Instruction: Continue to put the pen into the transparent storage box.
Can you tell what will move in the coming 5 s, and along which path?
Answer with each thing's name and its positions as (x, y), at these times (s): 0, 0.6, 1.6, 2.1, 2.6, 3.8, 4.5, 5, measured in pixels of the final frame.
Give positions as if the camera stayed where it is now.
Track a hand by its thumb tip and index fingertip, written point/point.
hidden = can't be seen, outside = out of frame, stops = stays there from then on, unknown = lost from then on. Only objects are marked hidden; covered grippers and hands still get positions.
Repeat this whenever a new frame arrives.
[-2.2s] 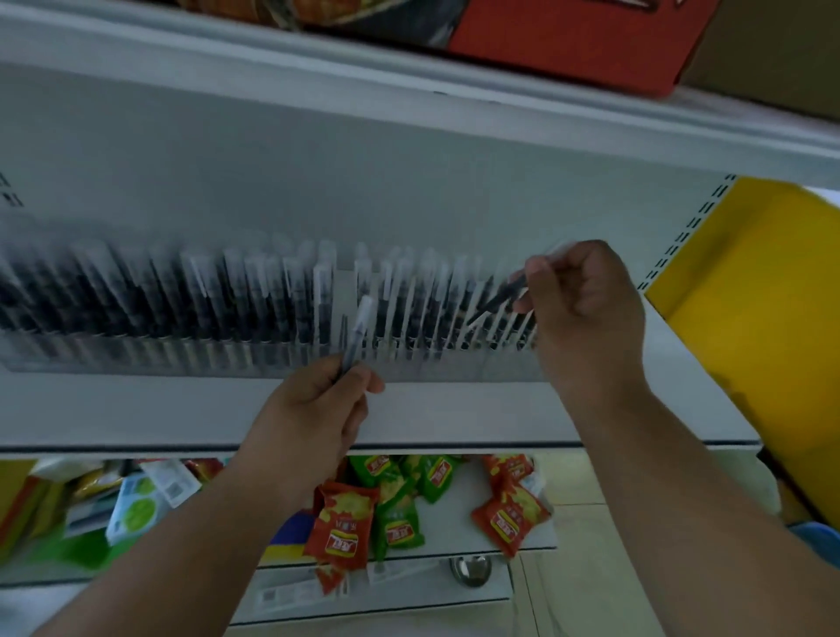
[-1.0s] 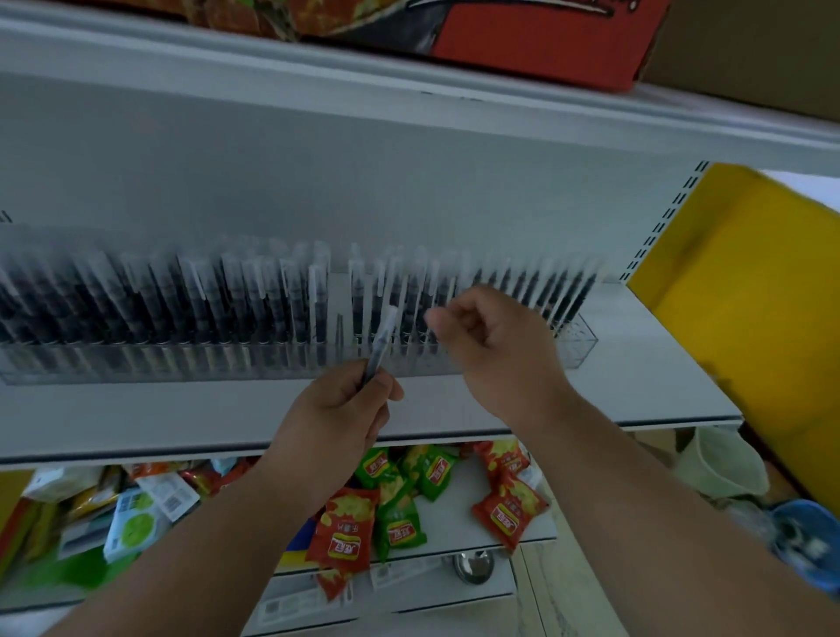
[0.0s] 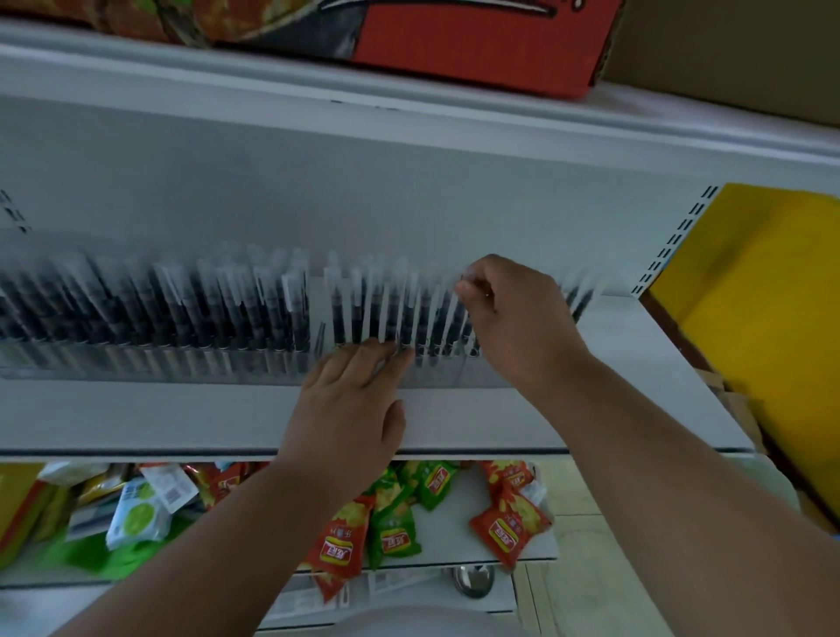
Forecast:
left hand: (394, 401)/(398, 354) (389, 408)/(394, 352) outside outside outside outside outside outside
right hand: (460, 276)/(463, 286) (452, 344)/(469, 328) outside outside outside outside outside outside

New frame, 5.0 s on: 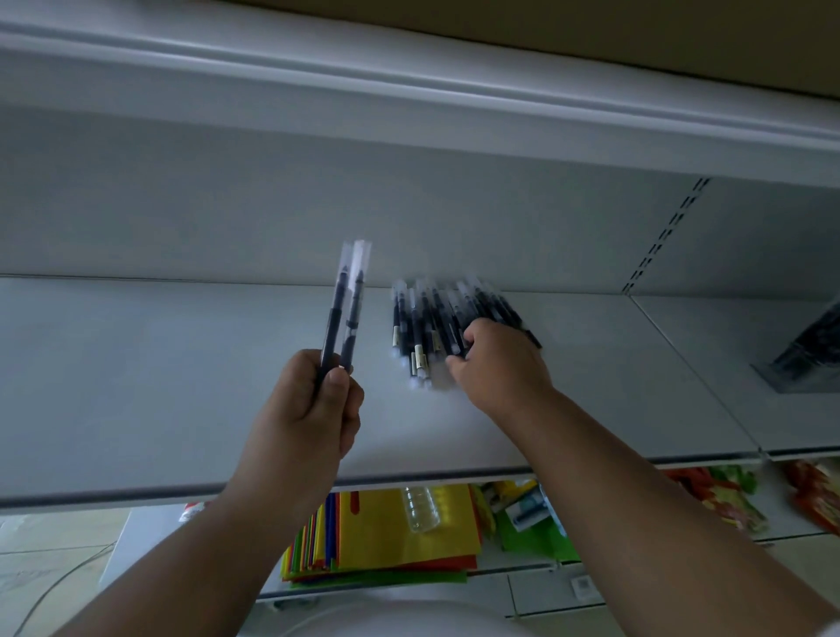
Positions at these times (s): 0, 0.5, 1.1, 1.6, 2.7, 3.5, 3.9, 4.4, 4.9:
black pen with clear cap: hidden hidden (668, 314) outside outside outside outside hidden hidden
black pen with clear cap: (354, 307) (372, 318) (519, 333) outside outside outside outside outside outside
black pen with clear cap: (336, 311) (347, 322) (494, 332) outside outside outside outside outside outside
left hand: (333, 370)/(348, 382) (349, 377)/(360, 390) (486, 389)/(500, 407) outside outside outside outside outside outside
right hand: (452, 350)/(468, 341) (478, 331)/(479, 340) (660, 338)/(677, 363) outside outside outside outside outside outside

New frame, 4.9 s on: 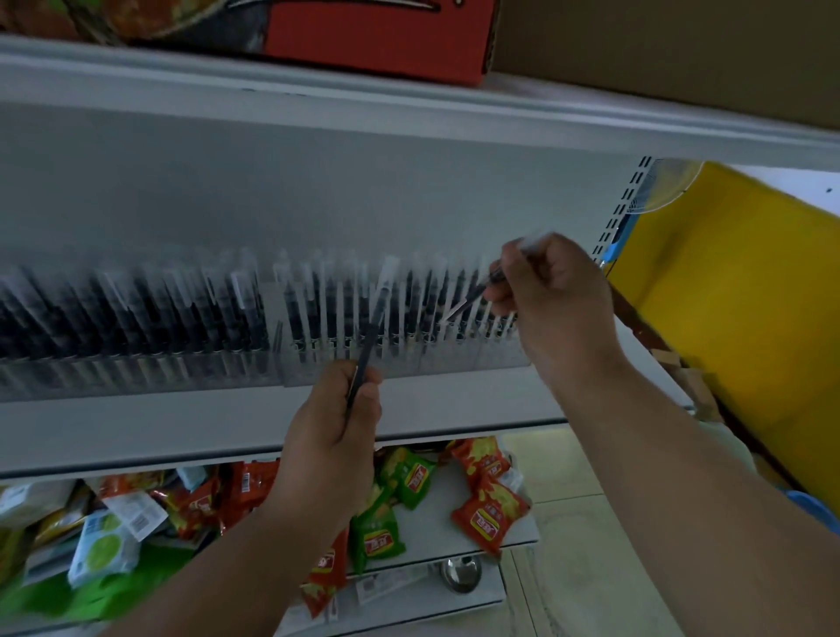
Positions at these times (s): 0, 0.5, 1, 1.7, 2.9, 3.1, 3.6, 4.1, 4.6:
black pen with clear cap: (488, 281) (440, 310) hidden hidden hidden hidden hidden hidden hidden
black pen with clear cap: (371, 332) (352, 335) (448, 318) (465, 300) hidden hidden hidden hidden hidden
left hand: (368, 383)/(383, 387) (344, 389)/(359, 387) (416, 373)/(422, 370) (383, 377)/(387, 343) (271, 442)/(262, 414) (92, 532)/(92, 503) unknown
right hand: (510, 256)/(505, 274) (435, 296)/(457, 314) (477, 274)/(475, 294) (464, 283)/(467, 291) (331, 369)/(344, 344) (133, 406)/(157, 364) unknown

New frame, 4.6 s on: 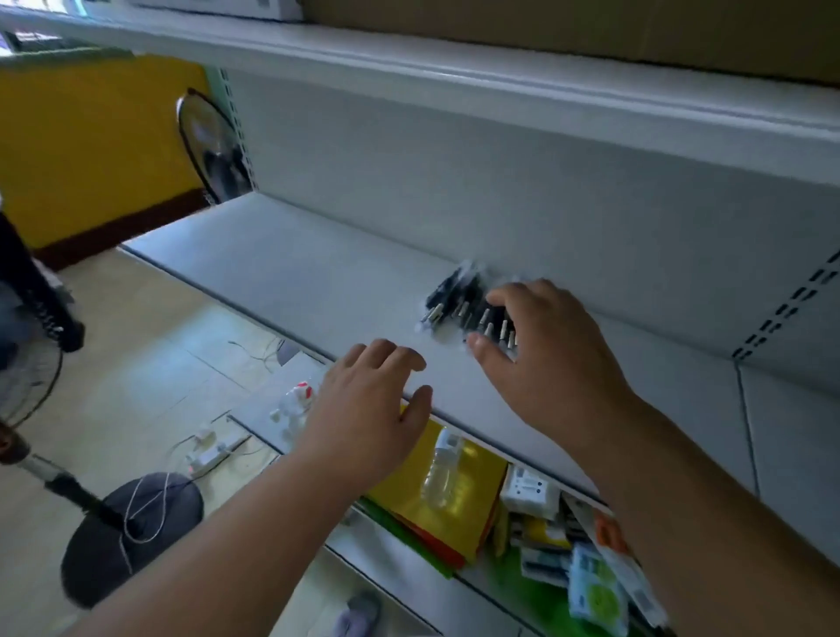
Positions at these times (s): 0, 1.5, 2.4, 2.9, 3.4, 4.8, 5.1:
black pen with clear cap: hidden hidden (487, 288) (565, 312) outside hidden outside
black pen with clear cap: hidden (437, 262) (399, 253) (450, 277) (821, 550) hidden hidden
black pen with clear cap: hidden (431, 262) (394, 248) (448, 267) (815, 528) hidden hidden
left hand: (428, 385)/(424, 364) (411, 274)/(403, 286) (383, 283)/(368, 297) (433, 306)/(425, 318) (780, 584)/(791, 630) unknown
right hand: (472, 330)/(489, 296) (475, 288)/(504, 269) (494, 315)/(499, 329) (522, 349)/(542, 326) outside unknown

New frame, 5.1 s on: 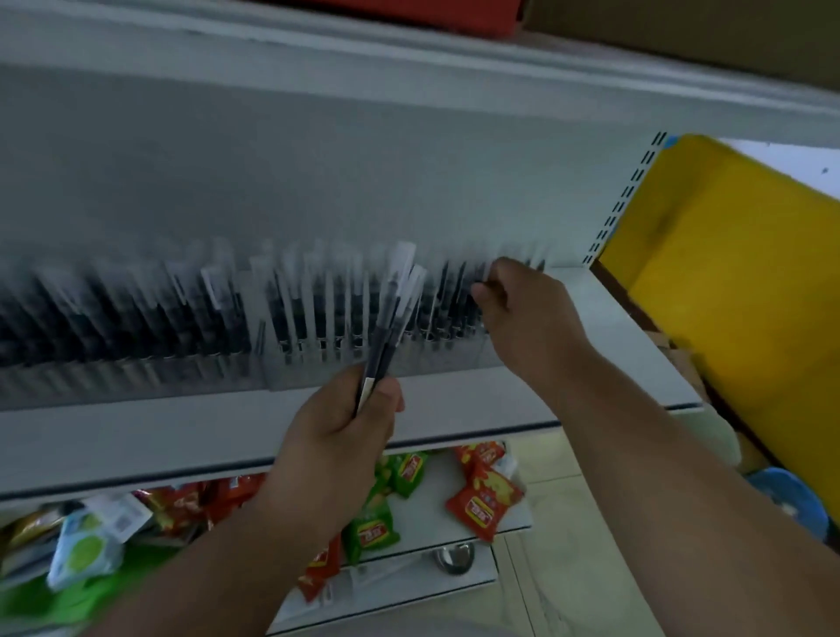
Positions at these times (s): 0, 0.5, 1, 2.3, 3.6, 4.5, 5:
black pen with clear cap: (398, 328) (430, 319) (520, 296) hidden hidden hidden hidden
black pen with clear cap: (383, 326) (417, 315) (431, 317) (476, 329) (520, 279) hidden hidden
left hand: (387, 380)/(398, 419) (420, 366)/(432, 400) (434, 365)/(445, 401) (472, 371)/(478, 408) (425, 382)/(425, 337) (394, 409)/(380, 372) outside
right hand: (478, 278)/(494, 300) (481, 286)/(494, 304) (550, 254)/(548, 280) (472, 292)/(495, 331) (522, 256)/(536, 285) (452, 334)/(455, 305) outside

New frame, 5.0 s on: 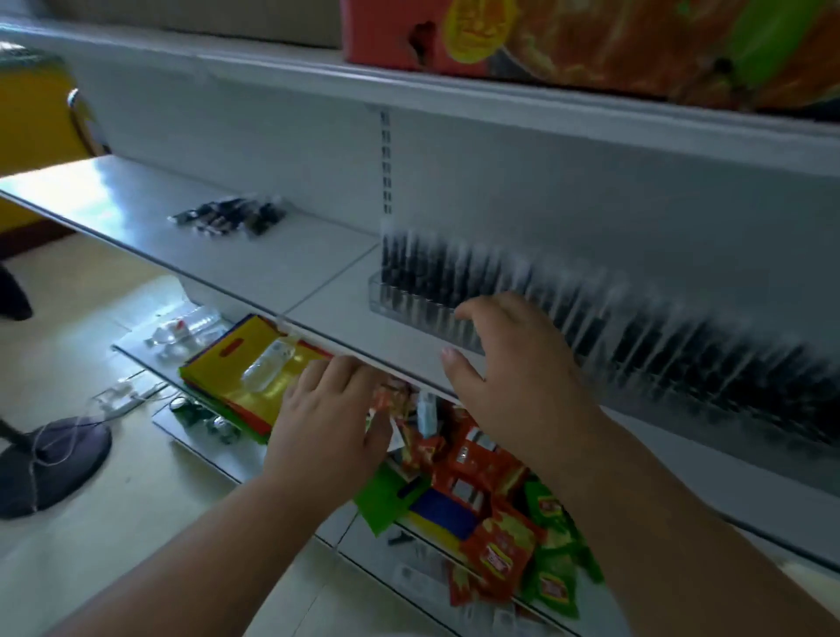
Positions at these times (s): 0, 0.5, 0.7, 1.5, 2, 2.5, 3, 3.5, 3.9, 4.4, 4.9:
black pen with clear cap: hidden hidden hidden hidden hidden hidden (210, 202) (183, 172) (170, 218) (192, 580) outside
black pen with clear cap: hidden hidden hidden hidden (192, 200) (161, 170) (116, 170) (131, 165) (197, 214) (255, 394) (596, 441)
black pen with clear cap: hidden hidden hidden hidden hidden hidden (114, 179) (130, 177) (194, 224) (243, 418) (589, 470)
left hand: (382, 412)/(375, 387) (120, 368)/(136, 345) (120, 327)/(135, 313) (150, 217)/(159, 212) (185, 213)/(182, 212) (151, 191)/(145, 202) (112, 202)/(91, 200) (129, 194)/(115, 200) (187, 240)/(168, 253) (216, 435)/(209, 460) (558, 487)/(518, 508)
right hand: (443, 341)/(456, 308) (140, 276)/(171, 250) (137, 250)/(165, 228) (155, 185)/(175, 181) (161, 179)/(180, 176) (167, 188)/(179, 186) (208, 211)/(221, 207) (171, 197)/(169, 195) (180, 242)/(163, 227) (219, 526)/(209, 526) outside/(676, 632)

